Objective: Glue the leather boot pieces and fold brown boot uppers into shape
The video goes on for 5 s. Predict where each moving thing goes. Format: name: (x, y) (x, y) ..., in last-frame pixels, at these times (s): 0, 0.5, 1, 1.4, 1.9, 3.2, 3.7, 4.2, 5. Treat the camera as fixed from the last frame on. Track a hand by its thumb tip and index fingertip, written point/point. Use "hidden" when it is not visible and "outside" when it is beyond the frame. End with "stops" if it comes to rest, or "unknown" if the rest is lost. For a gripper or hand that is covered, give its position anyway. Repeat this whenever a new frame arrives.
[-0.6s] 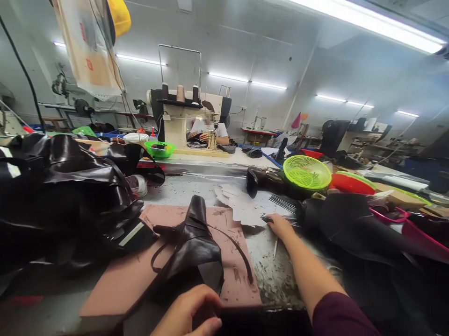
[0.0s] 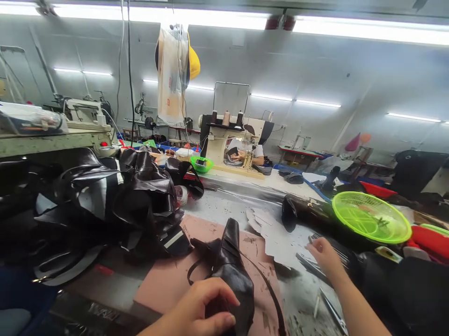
dark brown leather boot upper: (230, 269) (230, 269) (230, 269) (230, 269) (229, 272) (239, 305) (244, 300) (245, 299) (251, 292)
black reinforcement strip: (316, 243) (240, 299) (233, 311) (216, 279) (214, 298) hidden hidden hidden hidden
left hand: (230, 317)/(233, 306) (240, 277)/(234, 279) (230, 281)/(231, 286) (198, 248)/(191, 253) (213, 250)/(210, 250) (198, 268)/(206, 265) (209, 257)/(209, 260) (220, 266)/(218, 269) (252, 298)/(249, 293)
right hand: (305, 247)/(311, 251) (239, 271)/(239, 275) (236, 277)/(229, 281) (299, 333)/outside (240, 247)/(222, 244) (244, 335)/outside (247, 326)/(246, 312) (257, 322)/(253, 308) (261, 330)/(257, 302)

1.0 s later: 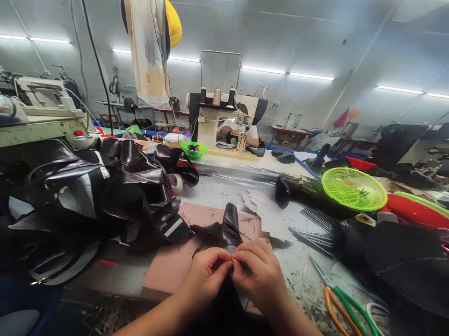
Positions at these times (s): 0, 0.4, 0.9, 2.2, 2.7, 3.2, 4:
dark brown leather boot upper: (230, 241) (230, 241) (231, 254) (242, 281) (247, 277) (247, 275) (252, 268)
black reinforcement strip: (237, 287) (219, 262) (218, 277) hidden hidden hidden hidden
left hand: (232, 262)/(233, 266) (198, 237)/(192, 241) (213, 235)/(210, 235) (200, 254)/(208, 250) (210, 243)/(210, 245) (221, 249)/(219, 251) (253, 273)/(249, 268)
right hand: (238, 258)/(232, 263) (295, 296)/(293, 312) (239, 231)/(221, 229) (248, 305)/(242, 308) (250, 297)/(247, 284) (258, 292)/(254, 280) (262, 297)/(256, 274)

